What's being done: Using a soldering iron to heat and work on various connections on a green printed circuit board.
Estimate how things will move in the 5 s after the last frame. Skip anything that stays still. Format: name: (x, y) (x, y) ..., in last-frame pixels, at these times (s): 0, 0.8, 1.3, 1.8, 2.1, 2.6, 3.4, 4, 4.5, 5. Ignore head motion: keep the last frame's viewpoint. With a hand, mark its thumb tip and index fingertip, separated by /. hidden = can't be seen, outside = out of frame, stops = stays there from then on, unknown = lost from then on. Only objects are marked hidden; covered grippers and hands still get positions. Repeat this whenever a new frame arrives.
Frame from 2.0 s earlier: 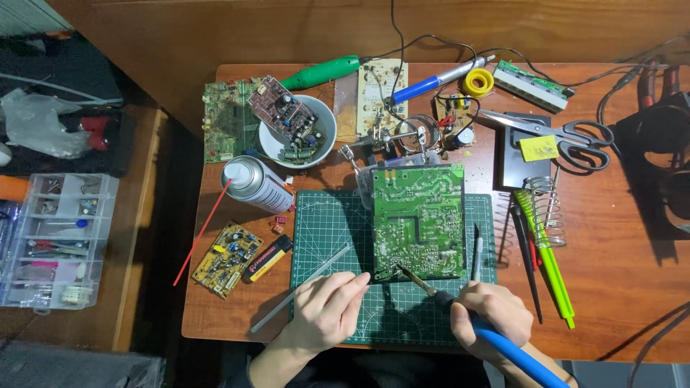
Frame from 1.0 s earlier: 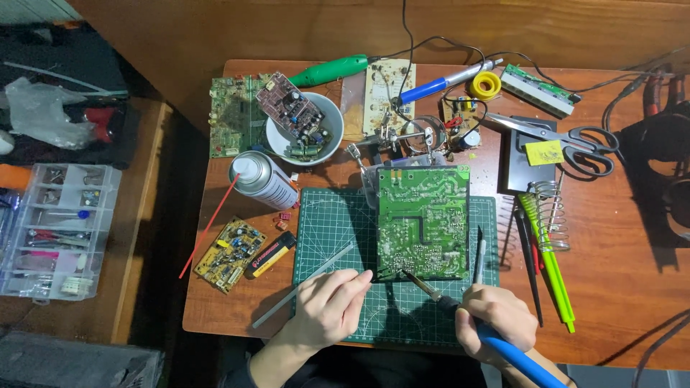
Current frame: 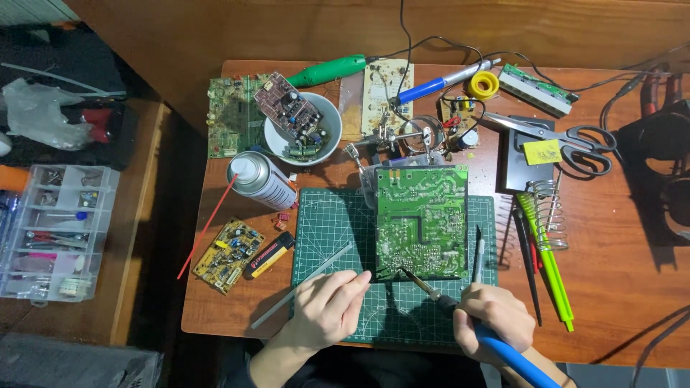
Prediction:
blue-handled soldering iron: (481, 332) (501, 353) (496, 338) stops
black tweezers: (375, 277) (373, 299) (364, 295) (365, 297) (369, 299) (371, 301) (373, 305) (375, 303) stops
left hand: (365, 281)/(367, 275) (365, 302)/(368, 292) (360, 296)/(357, 291) (361, 299)/(358, 295) (362, 298)/(362, 298) (366, 303)/(363, 300) stops
right hand: (456, 308)/(460, 318) (491, 342)/(484, 337) (476, 320)/(472, 320) (481, 320)/(477, 319) (479, 319)/(477, 320) stops

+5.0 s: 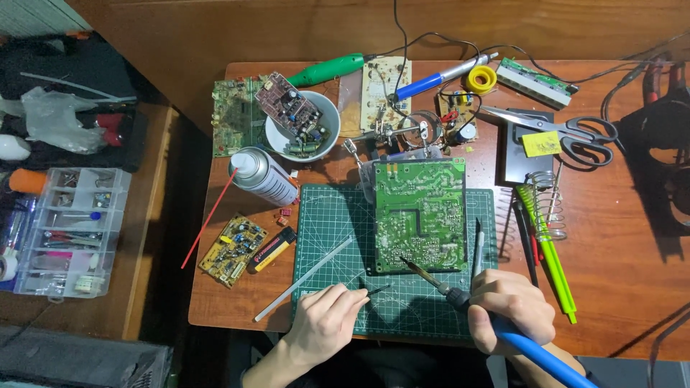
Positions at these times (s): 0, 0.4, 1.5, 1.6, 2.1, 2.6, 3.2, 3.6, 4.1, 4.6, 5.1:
blue-handled soldering iron: (493, 323) (493, 322) (495, 318) (500, 315) (489, 315) (486, 313) (486, 314) (478, 313) (473, 313) stops
black tweezers: (371, 292) (373, 291) (379, 271) (379, 269) (377, 269) stops
left hand: (366, 297)/(364, 293) (366, 297)/(367, 292) (372, 274)/(369, 271) (371, 272)/(370, 269) (364, 270)/(370, 268) (359, 266)/(370, 268) (367, 271)/(365, 266) stops
right hand: (472, 302)/(473, 309) (472, 302)/(473, 307) (472, 296)/(476, 302) (483, 290)/(483, 299) (467, 290)/(470, 297) (461, 287)/(465, 298) (462, 288)/(466, 299) (455, 290)/(459, 299) (449, 290)/(455, 303) stops

